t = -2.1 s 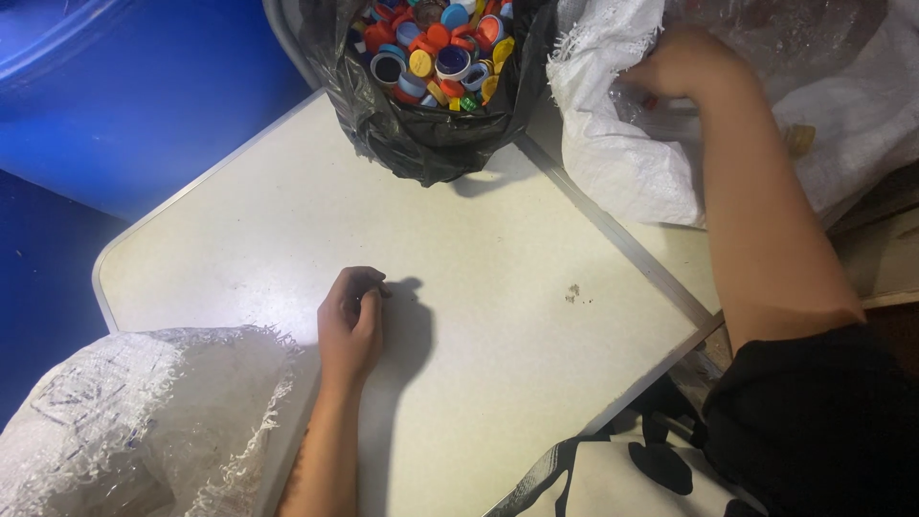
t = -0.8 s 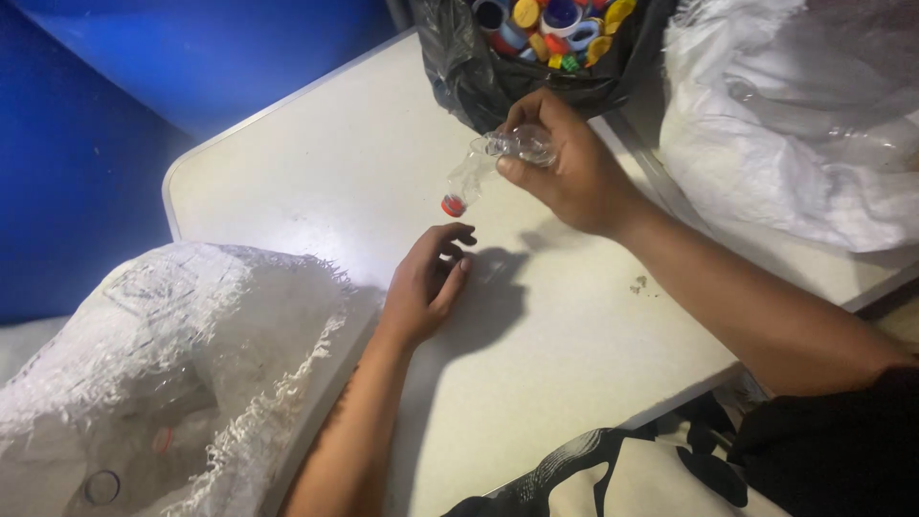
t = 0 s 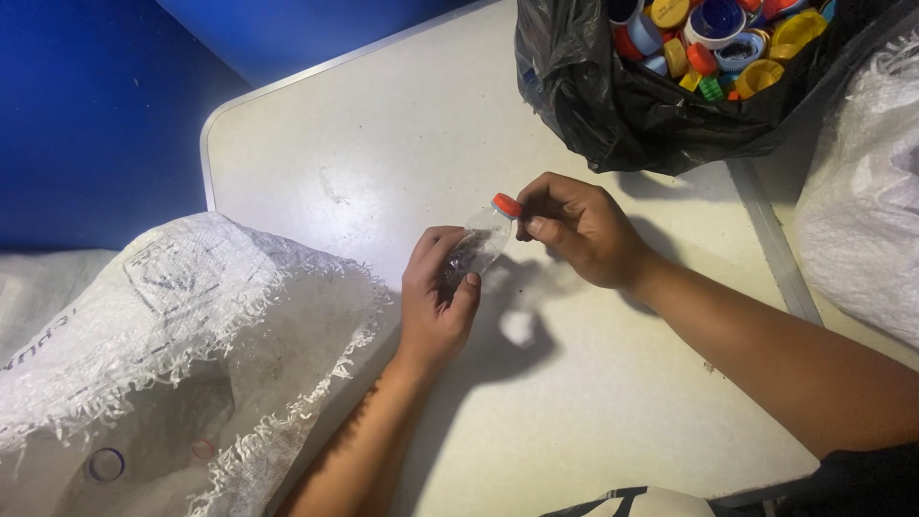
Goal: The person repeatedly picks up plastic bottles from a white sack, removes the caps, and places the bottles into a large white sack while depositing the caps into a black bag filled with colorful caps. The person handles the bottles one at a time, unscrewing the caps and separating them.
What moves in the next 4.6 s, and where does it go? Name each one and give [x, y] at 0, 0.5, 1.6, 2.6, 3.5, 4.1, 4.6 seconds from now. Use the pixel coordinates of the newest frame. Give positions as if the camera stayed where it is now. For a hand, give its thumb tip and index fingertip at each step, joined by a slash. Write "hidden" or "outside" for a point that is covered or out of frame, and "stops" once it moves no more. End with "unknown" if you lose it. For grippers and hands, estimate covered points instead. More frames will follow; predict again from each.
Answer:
small clear bottle with blue neck ring: [475, 247] [488, 254] [476, 261] [471, 235] [504, 222] [508, 238] [486, 224]
red bottle cap: [505, 205] [525, 220] [515, 235] hidden hidden hidden hidden
left hand: [473, 275]/[472, 237] [507, 277]/[480, 242] [471, 263]/[473, 279] [455, 259]/[448, 226] [503, 272]/[485, 274] [509, 283]/[480, 292] [503, 281]/[471, 264]
right hand: [528, 225]/[516, 215] [534, 214]/[540, 239] [513, 251]/[516, 233] [491, 273]/[485, 258] [510, 229]/[494, 240] [514, 215]/[506, 236] [495, 269]/[479, 234]

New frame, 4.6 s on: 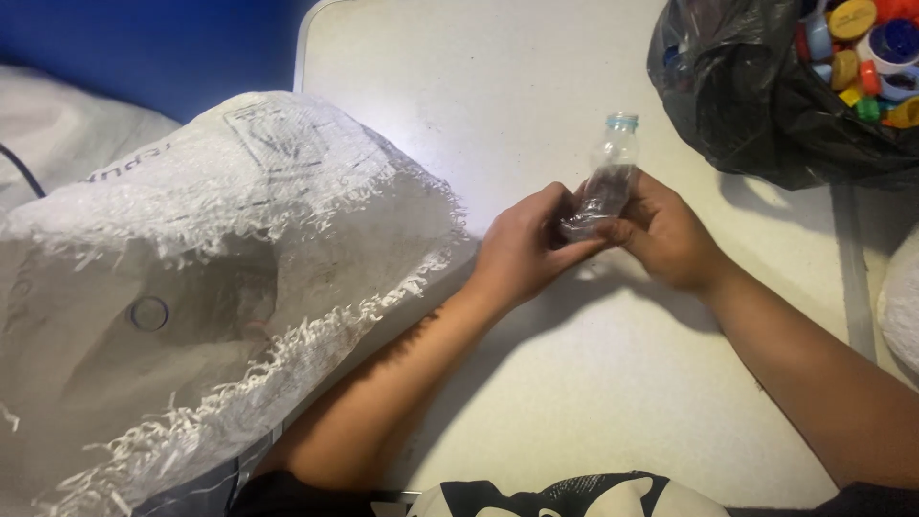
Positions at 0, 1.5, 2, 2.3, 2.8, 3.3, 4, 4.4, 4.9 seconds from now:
clear bottle with red neck ring: hidden hidden hidden hidden outside outside [604, 225] [606, 261] [575, 302]
red bottle cap: hidden hidden hidden hidden hidden hidden [636, 125] [660, 177] [648, 195]
left hand: [602, 242]/[571, 217] [601, 233]/[583, 217] [621, 234]/[598, 228] [619, 240]/[598, 235] [621, 242]/[595, 236] [622, 247]/[601, 237] [587, 205]/[594, 191] [598, 239]/[616, 201] [617, 243]/[611, 232]
right hand: [603, 226]/[589, 190] [852, 302]/[849, 276] outside outside outside unknown

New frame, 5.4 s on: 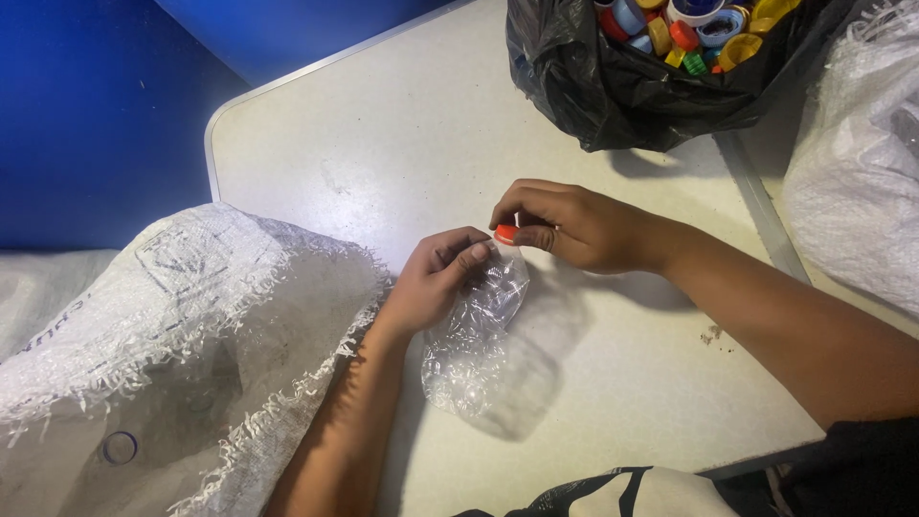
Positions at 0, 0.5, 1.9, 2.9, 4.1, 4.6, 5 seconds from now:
clear bottle with red neck ring: [474, 325] [491, 303] [494, 229] [492, 236] [501, 237] [494, 249] [455, 268]
red bottle cap: [505, 233] [624, 53] hidden hidden hidden hidden hidden
left hand: [485, 249]/[498, 254] [475, 242]/[482, 239] [486, 251]/[484, 232] [490, 242]/[474, 203] [501, 253]/[476, 246] [485, 250]/[485, 240] [490, 241]/[482, 201]
right hand: [511, 241]/[504, 227] [626, 97]/[640, 90] [533, 210]/[509, 200] [503, 259]/[484, 210] [517, 258]/[491, 219] [506, 256]/[504, 237] [463, 263]/[460, 216]

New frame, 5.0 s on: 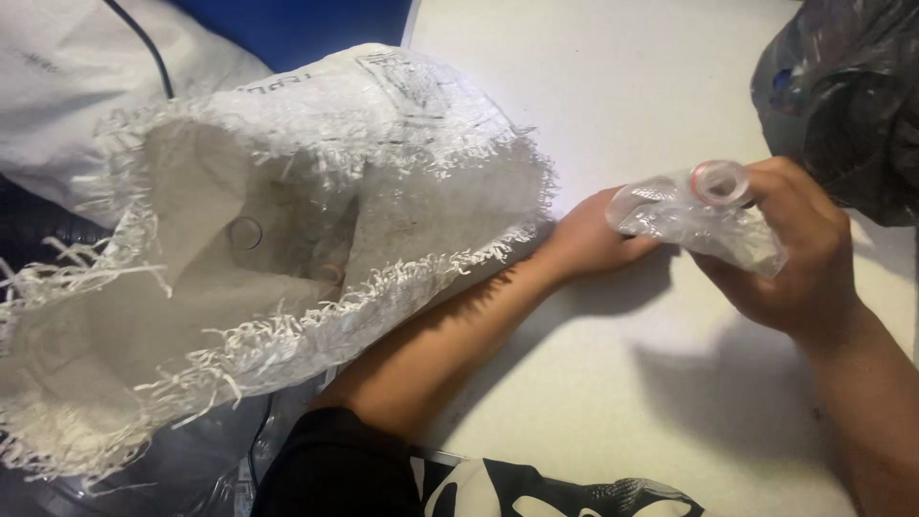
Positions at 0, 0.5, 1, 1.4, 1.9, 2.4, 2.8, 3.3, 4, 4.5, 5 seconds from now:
clear bottle with red neck ring: [694, 223] [307, 199] hidden hidden hidden hidden hidden hidden hidden hidden hidden
clear bottle with red neck ring: hidden hidden hidden hidden hidden hidden hidden hidden outside [876, 222] [669, 215]
red bottle cap: hidden hidden hidden hidden hidden hidden hidden hidden hidden outside [718, 128]
left hand: [666, 226]/[678, 186] [662, 226]/[674, 212] [663, 234]/[668, 216] [672, 231]/[682, 222] [674, 230]/[686, 222] [681, 229]/[692, 220] [673, 237]/[685, 227] [675, 241]/[689, 232] [678, 243]/[690, 230] [697, 221]/[705, 211] [658, 183]/[664, 163]
right hand: [677, 226]/[711, 180] [388, 228]/[354, 171] [682, 253]/[671, 227] outside outside outside outside outside outside [898, 290]/outside [719, 204]/[713, 221]

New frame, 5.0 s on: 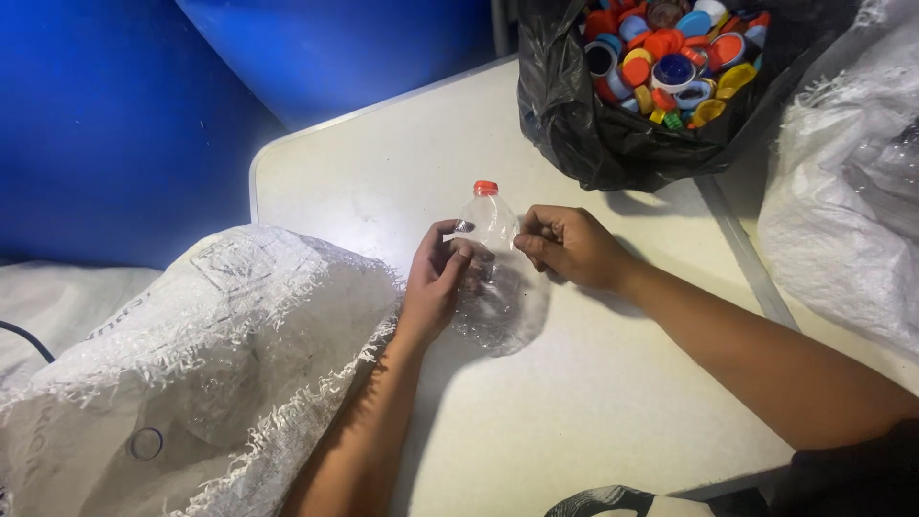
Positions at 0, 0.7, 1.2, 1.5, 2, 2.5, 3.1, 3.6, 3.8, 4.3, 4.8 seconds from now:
clear bottle with red neck ring: [491, 266] [498, 211] [493, 236] [490, 232] [486, 249] [491, 261] [490, 268] [487, 266] [485, 262] [484, 243] [489, 237]
red bottle cap: [485, 188] [528, 143] [524, 188] [520, 198] [532, 225] [538, 239] [534, 231] [565, 184] hidden hidden hidden
left hand: [467, 247]/[468, 227] [485, 253]/[466, 224] [486, 259]/[455, 244] [483, 260]/[463, 241] [486, 260]/[470, 241] [488, 262]/[474, 257] [484, 262]/[470, 260] [476, 259]/[466, 252] [474, 257]/[463, 248] [481, 260]/[465, 233] [486, 259]/[473, 266]
right hand: [518, 242]/[528, 253] [531, 223]/[533, 202] [527, 238]/[518, 233] [514, 246]/[512, 238] [507, 271]/[516, 247] [532, 226]/[557, 252] [529, 239]/[538, 234] [565, 190]/[567, 157] [623, 120]/[636, 93] [509, 259]/[497, 245] [509, 252]/[511, 258]

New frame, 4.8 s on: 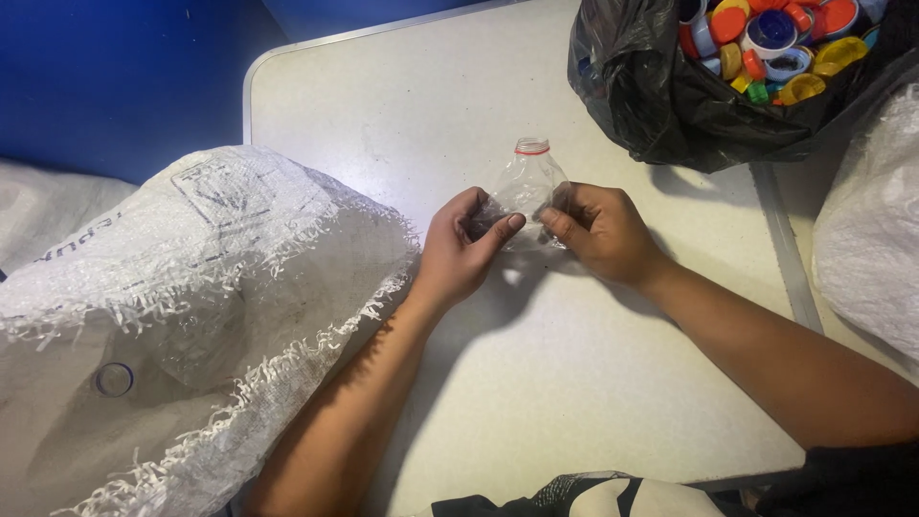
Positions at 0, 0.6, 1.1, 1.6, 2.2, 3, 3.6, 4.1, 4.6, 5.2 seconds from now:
clear bottle with red neck ring: [524, 197] [547, 189] [279, 328] hidden hidden hidden hidden hidden hidden hidden
small clear bottle with red cap: hidden hidden hidden hidden hidden hidden hidden outside [764, 147] [532, 236]
left hand: [519, 221]/[501, 227] [518, 218]/[493, 224] [441, 197]/[464, 193] [460, 188]/[476, 201] [474, 195]/[482, 206] [508, 212]/[509, 218] [512, 208]/[513, 213] [519, 216]/[521, 218] [526, 230]/[529, 231] [528, 229]/[520, 214]
right hand: [545, 217]/[543, 224] [561, 203]/[569, 209] [314, 327]/[332, 295] [254, 392]/[223, 386] [569, 209]/[561, 206] [571, 210]/[567, 211] outside outside [756, 235]/[766, 190] [580, 197]/[563, 191]

